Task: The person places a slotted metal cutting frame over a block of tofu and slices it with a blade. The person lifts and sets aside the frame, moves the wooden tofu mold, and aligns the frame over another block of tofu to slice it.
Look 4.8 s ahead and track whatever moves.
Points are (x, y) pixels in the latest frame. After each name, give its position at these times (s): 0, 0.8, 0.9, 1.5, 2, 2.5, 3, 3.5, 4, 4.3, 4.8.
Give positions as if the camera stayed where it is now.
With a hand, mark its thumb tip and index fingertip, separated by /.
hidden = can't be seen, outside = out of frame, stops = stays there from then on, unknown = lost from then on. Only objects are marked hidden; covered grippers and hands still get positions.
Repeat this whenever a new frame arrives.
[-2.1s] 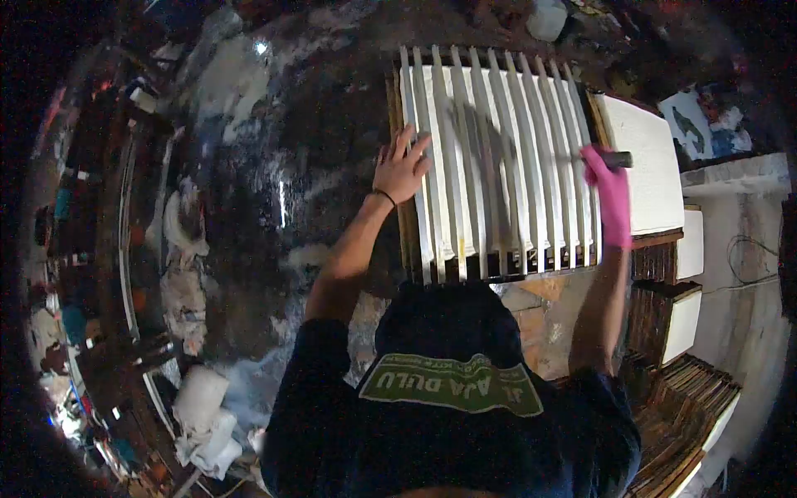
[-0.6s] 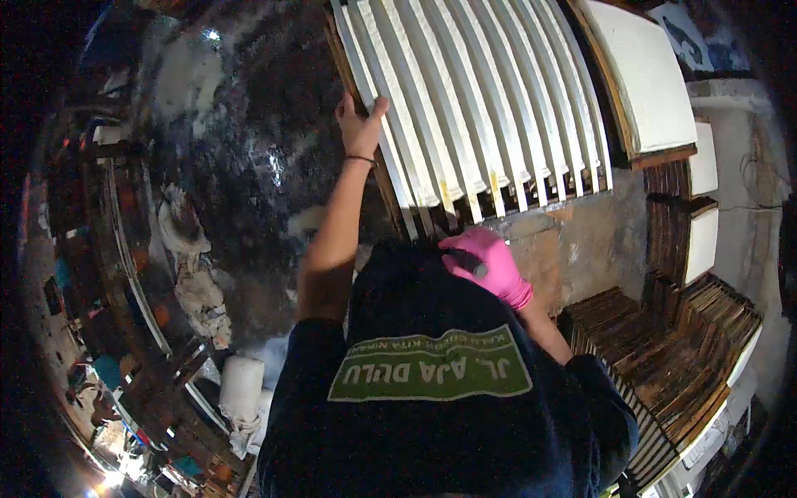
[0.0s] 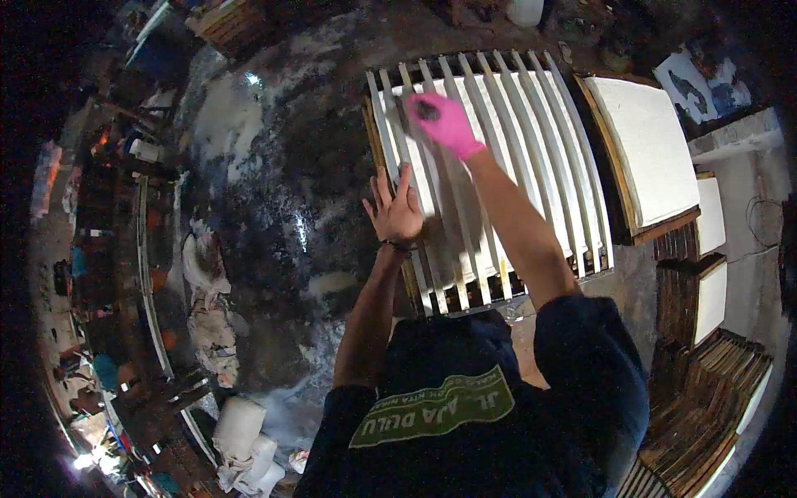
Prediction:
small dark-handled knife: (425, 111) (508, 126) (475, 77) (508, 322) (486, 71) (529, 317) (493, 69) (548, 318) (518, 69) (553, 193) (612, 174)
left hand: (412, 190)/(406, 165) (437, 176)/(427, 149) (436, 175)/(427, 149) (435, 176)/(429, 149) (458, 172)/(450, 144) stops
right hand: (412, 118)/(414, 101) (488, 128)/(487, 117) (458, 79)/(459, 71) (495, 315)/(496, 299) (471, 73)/(472, 67) (516, 313)/(514, 297) (482, 72)/(483, 63) (542, 311)/(541, 292) (509, 70)/(508, 64) (544, 191)/(544, 175) (595, 165)/(593, 156)

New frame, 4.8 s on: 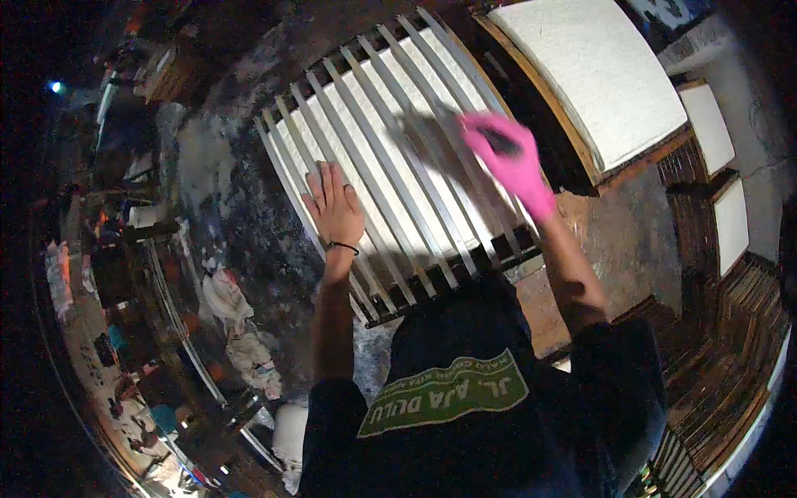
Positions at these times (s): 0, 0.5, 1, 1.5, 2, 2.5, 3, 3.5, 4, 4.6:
slotted metal cutting frame: (398, 159) (398, 159) (398, 159) (398, 159) (398, 159) (398, 159) (398, 159) (408, 168) (415, 167) (598, 75)
small dark-handled knife: (494, 139) (432, 134) (549, 230) (418, 59) (551, 283) (431, 19) (536, 204) (617, 245) (535, 167) (734, 99)
left hand: (348, 187)/(332, 164) (347, 187)/(332, 163) (347, 185)/(331, 162) (348, 186)/(333, 163) (351, 186)/(336, 162) (346, 186)/(333, 162) (348, 188)/(336, 165) (328, 218)/(310, 206) (333, 272)/(325, 269) (540, 194)/(501, 177)
right hand: (463, 139)/(462, 126) (420, 138)/(415, 124) (522, 225)/(521, 213) (404, 67)/(405, 54) (540, 278)/(539, 265) (417, 25)/(418, 19) (524, 205)/(525, 188) (594, 238)/(597, 227) (526, 174)/(536, 168) (724, 96)/(726, 85)

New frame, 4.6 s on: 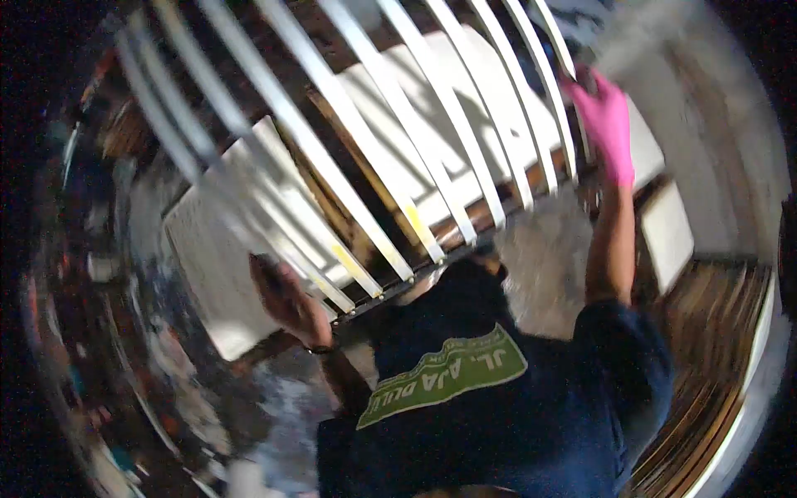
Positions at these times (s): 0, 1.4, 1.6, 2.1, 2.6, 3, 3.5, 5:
slotted metal cutting frame: (367, 131) (427, 106) (426, 108) (428, 114) (433, 112) (436, 111) (432, 117) (432, 117)
small dark-handled knife: (585, 81) (540, 103) (544, 105) (562, 131) (556, 142) (558, 141) (603, 112) (462, 242)
left hand: (280, 269)/(258, 258) (398, 202)/(380, 190) (398, 212)/(383, 206) (421, 235)/(412, 233) (404, 246)/(394, 243) (400, 250)/(388, 243) (379, 181)/(361, 169) (370, 142)/(345, 121)
right hand: (563, 83)/(575, 68) (532, 106)/(539, 100) (536, 108)/(543, 104) (559, 138)/(559, 129) (556, 150)/(555, 133) (552, 147)/(558, 127) (594, 112)/(589, 102) (450, 243)/(440, 220)

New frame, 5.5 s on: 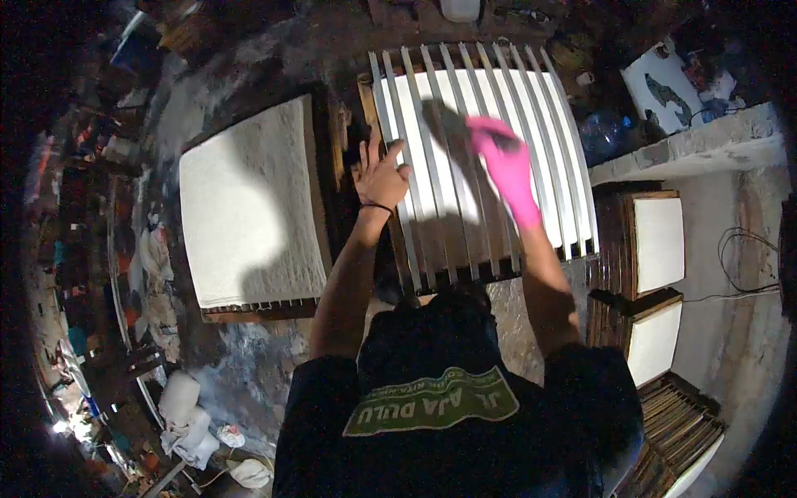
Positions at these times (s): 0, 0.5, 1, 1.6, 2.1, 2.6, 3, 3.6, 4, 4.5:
small dark-handled knife: (501, 141) (441, 157) (499, 291) (461, 119) (529, 257) (478, 111) (528, 300) (504, 112) (545, 296) (515, 64)
left hand: (404, 169)/(402, 142) (405, 169)/(404, 145) (404, 165)/(402, 142) (429, 155)/(423, 126) (429, 155)/(423, 130) (429, 153)/(422, 127) (428, 156)/(424, 129) (424, 164)/(418, 133) (429, 158)/(426, 129) (421, 159)/(419, 131)
right hand: (470, 140)/(465, 130) (430, 158)/(430, 140) (480, 286)/(479, 275) (448, 123)/(449, 108) (510, 249)/(508, 240) (468, 111)/(468, 99) (514, 297)/(514, 284) (494, 113)/(492, 104) (535, 289)/(536, 277) (504, 63)/(505, 58)

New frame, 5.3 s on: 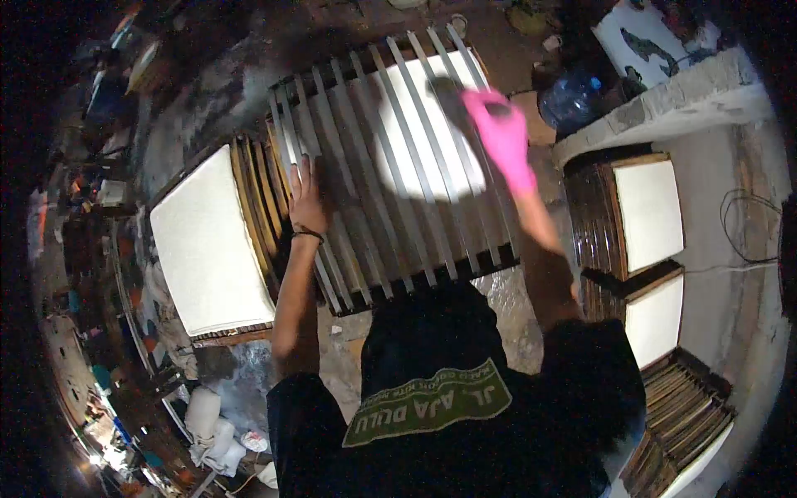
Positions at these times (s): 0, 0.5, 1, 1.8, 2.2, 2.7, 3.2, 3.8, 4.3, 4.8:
slotted metal cutting frame: (389, 164) (389, 164) (389, 164) (389, 164) (389, 164) (389, 164) (389, 164) (399, 155) (425, 249) (384, 381)
small dark-handled knife: (494, 108) (459, 186) (529, 174) (519, 289) (544, 96) (492, 139) (555, 277) (531, 201) hidden hidden
left hand: (322, 190)/(312, 159) (323, 180)/(317, 157) (322, 180)/(316, 157) (321, 181)/(314, 159) (322, 180)/(314, 158) (318, 180)/(314, 158) (319, 179)/(303, 158) (298, 226)/(299, 233) (316, 367)/(315, 361) (364, 396)/(358, 396)
right hand: (464, 105)/(464, 101) (445, 188)/(446, 170) (501, 165)/(501, 159) (506, 286)/(509, 269) (520, 88)/(515, 87) (480, 140)/(481, 125) (540, 271)/(541, 263) (524, 210)/(533, 199) unknown

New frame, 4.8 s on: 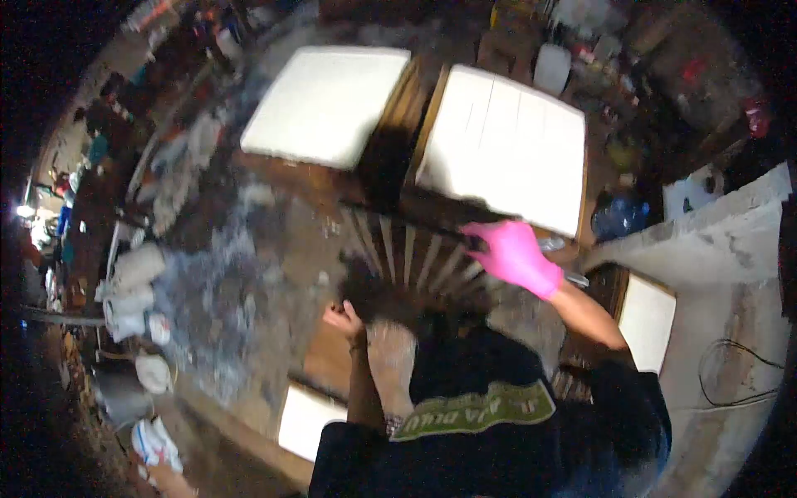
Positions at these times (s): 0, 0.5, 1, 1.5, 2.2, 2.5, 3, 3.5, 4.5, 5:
slotted metal cutting frame: (417, 255) (415, 251) (419, 252) (461, 254) stops
small dark-handled knife: hidden hidden hidden hidden hidden hidden (620, 164) (741, 220) (764, 176) (654, 88)
slotted metal cutting frame: hidden hidden hidden hidden hidden (566, 171) (603, 166) (702, 172) (684, 162) (602, 118)
left hand: (347, 302)/(337, 302) (389, 410)/(393, 412) (383, 389)/(385, 390) (374, 353)/(377, 355) (455, 325)/(453, 326) (506, 337)/(502, 340) (533, 348)/(531, 351) (655, 212)/(650, 202) (657, 197)/(655, 187) (590, 159)/(579, 156)
right hand: (474, 249)/(469, 228) (428, 253)/(428, 245) (430, 249)/(430, 240) (488, 304)/(487, 298) (575, 199)/(575, 201) (565, 187)/(568, 189) (617, 164)/(618, 166) (736, 221)/(732, 216) (757, 166)/(760, 157) (647, 89)/(642, 79)

